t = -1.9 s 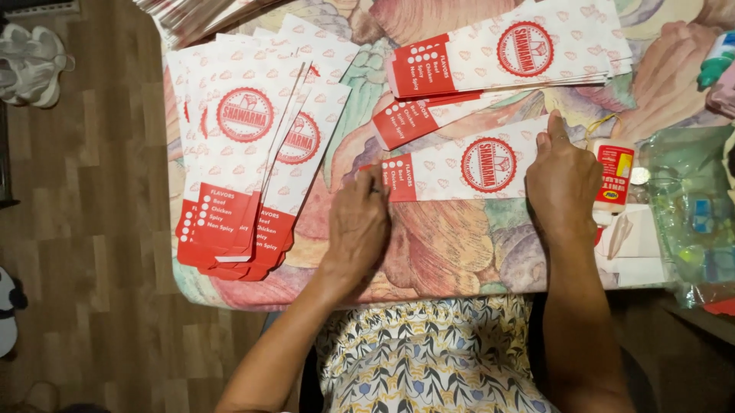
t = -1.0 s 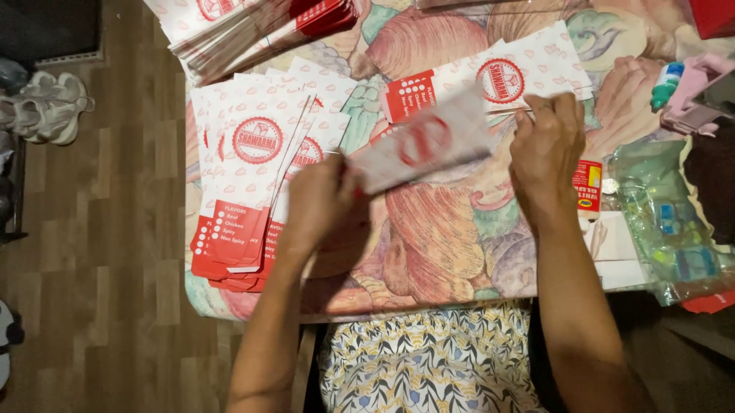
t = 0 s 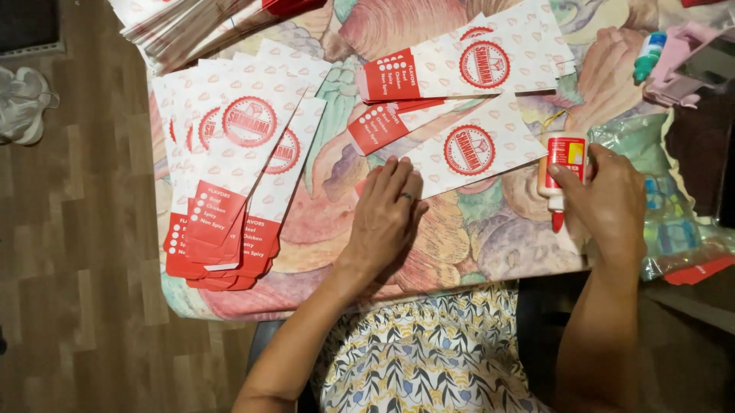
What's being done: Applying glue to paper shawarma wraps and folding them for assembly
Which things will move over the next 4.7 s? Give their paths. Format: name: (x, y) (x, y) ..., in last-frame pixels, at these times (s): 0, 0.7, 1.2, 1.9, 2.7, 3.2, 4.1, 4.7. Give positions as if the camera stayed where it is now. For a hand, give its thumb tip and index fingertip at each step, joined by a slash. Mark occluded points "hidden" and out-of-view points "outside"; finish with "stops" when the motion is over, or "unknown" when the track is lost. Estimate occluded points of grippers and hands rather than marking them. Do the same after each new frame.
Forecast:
white glue bottle with red cap: (563, 172) (585, 161) (587, 158) (571, 160) (431, 191) (569, 176) stops
red and white shawarma wrapper: (450, 158) (452, 157) (453, 156) (451, 157) (453, 150) (435, 173) stops
left hand: (426, 199)/(416, 179) (410, 178)/(399, 185) (403, 173)/(400, 174) (405, 169)/(401, 173) (400, 172)/(400, 175) (399, 205)/(390, 197) (377, 205)/(379, 207) (398, 209)/(395, 210)
right hand: (556, 167)/(588, 150) (587, 161)/(622, 158) (592, 151)/(620, 155) (571, 157)/(604, 160) (429, 193)/(450, 174) (555, 163)/(581, 139) (487, 191)/(484, 193) (457, 207)/(468, 202)

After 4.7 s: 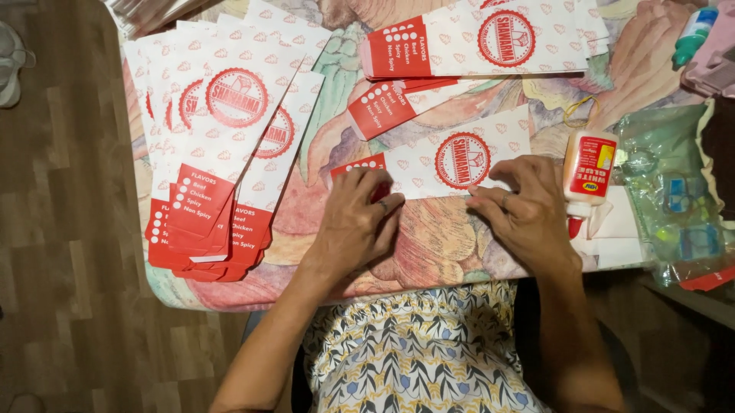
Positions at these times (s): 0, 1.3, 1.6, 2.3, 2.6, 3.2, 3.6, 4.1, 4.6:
white glue bottle with red cap: (588, 174) (588, 174) (588, 174) (588, 174) (588, 174) (588, 174) (588, 181) (579, 181) (604, 173)
red and white shawarma wrapper: (440, 164) (442, 164) (442, 158) (442, 159) (433, 168) (214, 118) stops
red and white shawarma wrapper: (482, 44) (482, 44) (482, 44) (472, 41) (474, 50) (451, 162) (454, 158) stops
left hand: (403, 203)/(399, 203) (336, 198)/(330, 167) (383, 183)/(372, 149) (409, 190)/(378, 145) (394, 201)/(378, 177) (254, 155)/(231, 128) (411, 197)/(406, 188) (396, 173)/(385, 180) (392, 170)/(386, 172)
right hand: (467, 201)/(478, 195) (520, 123)/(524, 105) (504, 119)/(518, 96) (471, 95)/(460, 28) (488, 81)/(475, 52) (511, 174)/(541, 139) (575, 169)/(600, 167) (577, 182)/(627, 171) (603, 165)/(642, 168)

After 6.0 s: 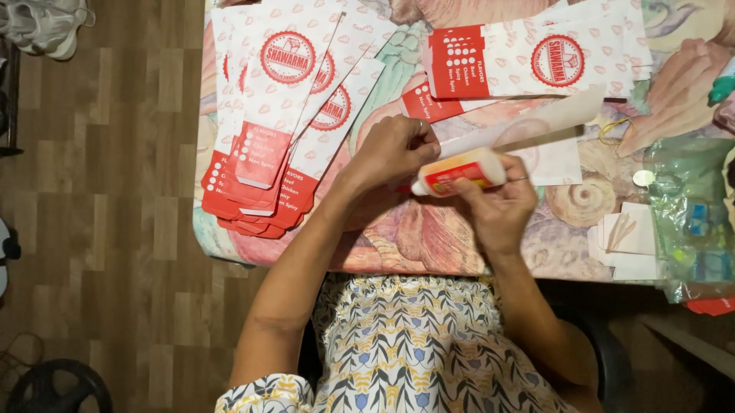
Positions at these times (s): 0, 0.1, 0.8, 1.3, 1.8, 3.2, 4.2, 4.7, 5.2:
white glue bottle with red cap: (457, 176) (510, 166) (634, 195) stops
left hand: (439, 153)/(434, 153) (439, 159)/(434, 161) (433, 188)/(436, 178) (423, 191)/(424, 180) (418, 194)/(422, 183) (447, 168)/(452, 150) (381, 196)/(377, 161) (478, 342)/(479, 303) (448, 342)/(462, 306)
right hand: (459, 177)/(492, 160) (514, 166)/(552, 156) (524, 187)/(522, 175) (530, 180)/(527, 174) (532, 176)/(530, 173) (475, 175)/(470, 146) (558, 119)/(568, 103) (562, 124)/(567, 111) (574, 125)/(577, 115)

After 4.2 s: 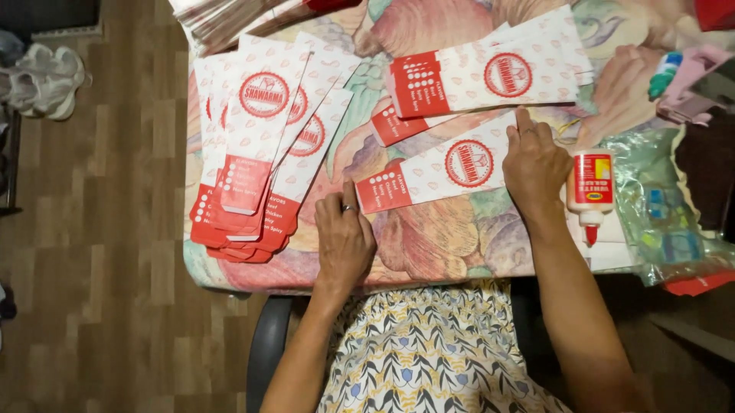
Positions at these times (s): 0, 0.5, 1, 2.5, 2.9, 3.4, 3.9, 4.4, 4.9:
white glue bottle with red cap: (591, 189) (591, 189) (591, 189) (591, 189) (591, 189) (591, 189) (591, 189) (597, 189) (626, 190)
red and white shawarma wrapper: (449, 170) (447, 170) (450, 170) (462, 171) (456, 168) (460, 171) (302, 108) (285, 114) (285, 114)
red and white shawarma wrapper: (487, 79) (487, 79) (487, 79) (487, 79) (487, 79) (491, 85) (480, 116) (461, 149) (458, 157)
left hand: (358, 213)/(350, 181) (446, 334)/(440, 296) (421, 340)/(430, 302) unknown
right hand: (513, 127)/(521, 113) (518, 132)/(521, 120) (526, 131)/(529, 123) (531, 129)/(533, 119) (523, 133)/(529, 116) (545, 107)/(528, 83) (516, 130)/(507, 121) (586, 185)/(628, 159) (626, 183)/(655, 185)

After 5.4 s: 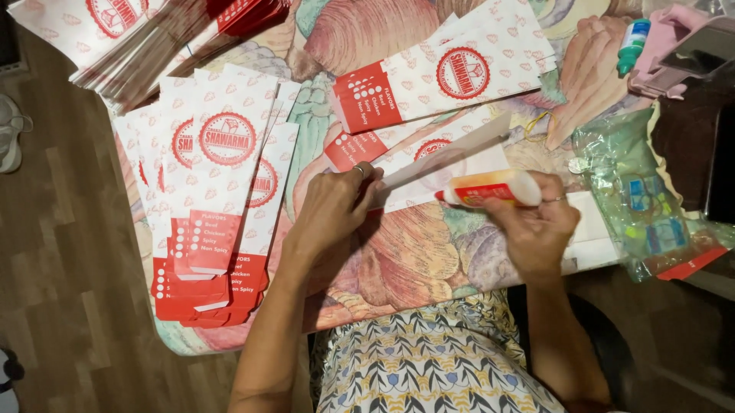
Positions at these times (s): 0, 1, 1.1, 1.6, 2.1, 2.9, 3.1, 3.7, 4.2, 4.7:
white glue bottle with red cap: (491, 190) (544, 178) (504, 185) (381, 204) (555, 173) stops
left hand: (378, 187)/(372, 181) (374, 177)/(366, 181) (373, 174)/(363, 181) (366, 171)/(368, 174) (394, 211)/(380, 198) (366, 217)/(364, 206) (367, 215)/(365, 204) (401, 214)/(387, 212) (393, 181)/(389, 158) (331, 221)/(322, 193)
right hand: (485, 200)/(517, 183) (542, 179)/(577, 174) (501, 188)/(530, 180) (380, 212)/(398, 190) (552, 159)/(577, 135) (483, 179)/(475, 180) (483, 178)/(474, 178) (427, 189)/(422, 183) (404, 177)/(402, 155) (484, 127)/(489, 109)

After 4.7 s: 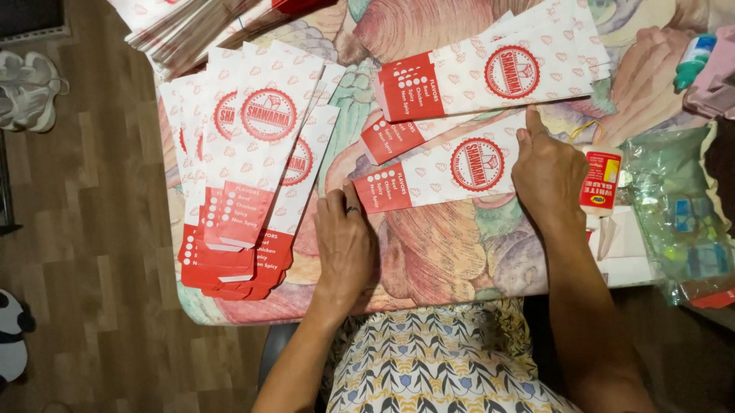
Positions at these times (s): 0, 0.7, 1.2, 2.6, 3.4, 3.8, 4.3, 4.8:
white glue bottle with red cap: (599, 186) (599, 186) (599, 186) (530, 195) (619, 183) (485, 199) (467, 192) (595, 186)
red and white shawarma wrapper: (456, 171) (443, 168) (242, 161) stops
red and white shawarma wrapper: (489, 78) (488, 76) (450, 176) (450, 175) (453, 172) (446, 170) (446, 166) (451, 177)
left hand: (359, 212)/(354, 183) (409, 203)/(390, 192) (221, 201)/(208, 188) (399, 190)/(399, 188) (397, 189)/(399, 185) (389, 180)/(391, 182) (399, 192)/(399, 186) (413, 216)/(410, 206)
right hand: (525, 133)/(532, 116) (508, 111)/(493, 82) (467, 196)/(461, 185) (530, 195)/(556, 185) (623, 175)/(663, 182) (487, 197)/(510, 189) (468, 195)/(497, 178) (567, 167)/(589, 159)

